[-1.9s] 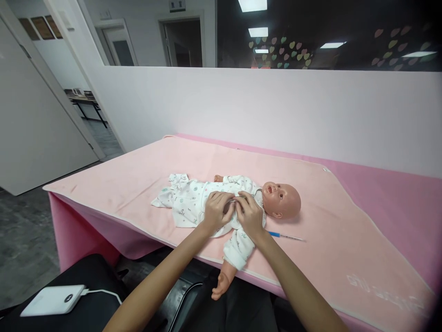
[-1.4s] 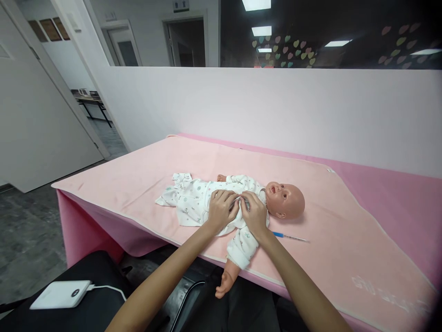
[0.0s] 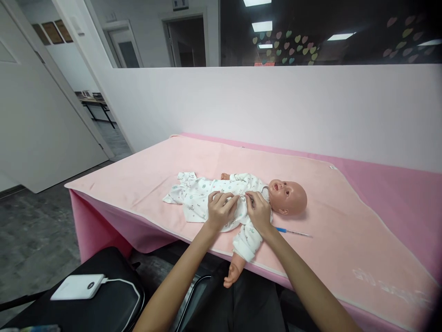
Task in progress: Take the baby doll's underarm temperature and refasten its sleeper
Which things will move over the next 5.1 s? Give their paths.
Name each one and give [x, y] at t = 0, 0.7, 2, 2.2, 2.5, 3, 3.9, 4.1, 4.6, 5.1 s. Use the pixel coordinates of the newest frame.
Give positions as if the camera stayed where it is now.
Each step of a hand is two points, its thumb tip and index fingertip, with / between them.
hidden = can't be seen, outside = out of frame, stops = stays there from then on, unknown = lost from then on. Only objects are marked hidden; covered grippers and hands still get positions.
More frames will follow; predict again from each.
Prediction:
thermometer with blue tip: [292, 232] [292, 232] [292, 232] [292, 232] [292, 232] [292, 232] [292, 232] [289, 239] [288, 234] [296, 208]
left hand: [234, 201]/[238, 198] [232, 206]/[231, 202] [222, 201]/[227, 199] [221, 202]/[226, 202] [217, 205]/[220, 205] [224, 202]/[227, 199] [213, 199]/[214, 191] [216, 199]/[220, 194] [235, 211]/[243, 202] [238, 212]/[246, 201]
right hand: [248, 196]/[244, 195] [235, 206]/[229, 204] [230, 199]/[229, 198] [231, 199]/[229, 198] [229, 200]/[229, 199] [231, 199]/[231, 199] [306, 246]/[304, 239] [302, 254]/[301, 255] [301, 220]/[310, 240] [294, 199]/[306, 223]

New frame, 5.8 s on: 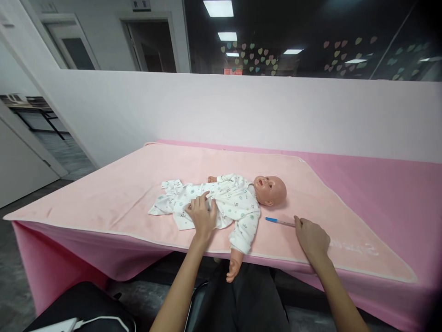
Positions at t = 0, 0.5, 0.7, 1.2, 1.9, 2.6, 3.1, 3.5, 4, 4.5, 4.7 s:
left hand: [211, 202]/[210, 194] [242, 189]/[243, 190] [242, 193]/[244, 191] [241, 192]/[242, 192] [242, 192]/[243, 191] [241, 199]/[246, 190] [231, 199]/[233, 193] [232, 197]/[234, 197] [231, 200]/[232, 198] [221, 206]/[224, 206] [220, 206]/[222, 206]
right hand: [298, 218]/[300, 229] [244, 190]/[240, 191] [249, 194]/[244, 193] [246, 193]/[244, 190] [248, 192]/[246, 190] [247, 192]/[244, 189] [252, 193]/[247, 188] [236, 199]/[232, 193] [236, 196]/[233, 195] [232, 204]/[226, 197] [226, 207]/[221, 203]

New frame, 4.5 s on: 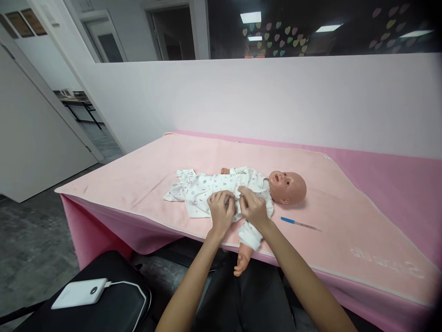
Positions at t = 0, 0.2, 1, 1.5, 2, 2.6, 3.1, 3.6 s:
thermometer with blue tip: [300, 224] [300, 224] [300, 224] [300, 224] [300, 224] [300, 224] [301, 205] hidden
white patterned baby sleeper: [216, 191] [216, 190] [217, 190] [217, 190] [216, 190] [220, 194] [222, 198] [223, 202]
left hand: [231, 198]/[234, 198] [230, 197]/[233, 197] [229, 197]/[233, 196] [230, 197]/[233, 196] [232, 198]/[234, 198] [242, 185]/[246, 181] unknown
right hand: [243, 197]/[237, 189] [236, 200]/[232, 195] [235, 199]/[232, 196] [235, 198]/[234, 196] [237, 196]/[237, 196] [302, 220]/[298, 214] [321, 219]/[315, 215] [253, 169]/[252, 168]

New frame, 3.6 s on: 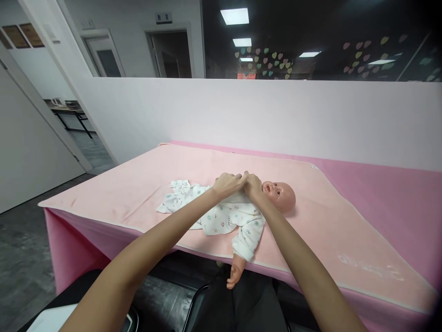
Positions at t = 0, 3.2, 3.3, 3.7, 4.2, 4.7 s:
left hand: [240, 181]/[242, 180] [226, 189]/[220, 189] stops

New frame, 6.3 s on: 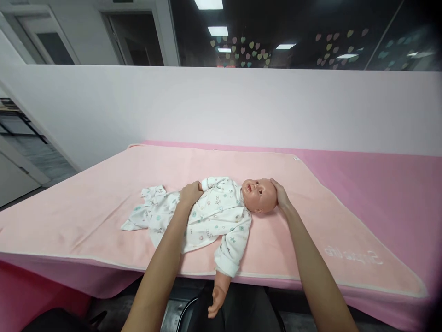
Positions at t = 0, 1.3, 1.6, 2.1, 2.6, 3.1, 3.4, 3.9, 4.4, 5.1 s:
thermometer with blue tip: hidden hidden hidden [246, 196] [283, 238] stops
white patterned baby sleeper: [202, 217] [197, 218] [197, 219] [193, 217] stops
left hand: [204, 192]/[202, 189] [214, 177]/[218, 177] [216, 178]/[219, 177] [231, 195]/[235, 193] stops
right hand: [272, 178]/[265, 182] [228, 187]/[227, 188] [235, 185]/[235, 189] [263, 194]/[259, 195] [301, 246]/[301, 245] [235, 201]/[228, 196] [236, 201]/[234, 195] [234, 199]/[232, 194] stops

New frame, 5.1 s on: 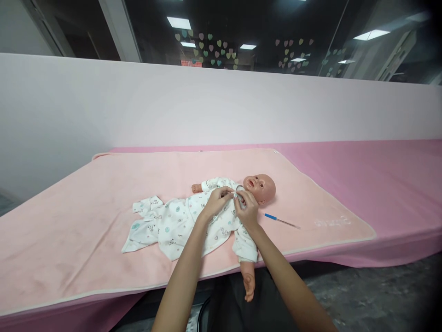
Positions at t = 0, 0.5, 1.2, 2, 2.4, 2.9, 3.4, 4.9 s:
left hand: [234, 193]/[237, 192] [235, 199]/[235, 191] [225, 210]/[228, 204] [228, 210]/[229, 205] [228, 211]/[228, 207] [225, 211]/[227, 209] [221, 211]/[224, 209] [201, 223]/[207, 217]
right hand: [238, 197]/[235, 193] [238, 199]/[236, 198] [232, 208]/[224, 202] [232, 206]/[229, 206] [233, 205]/[230, 206] [232, 205]/[229, 205] [227, 212]/[226, 208] [224, 212]/[220, 212]

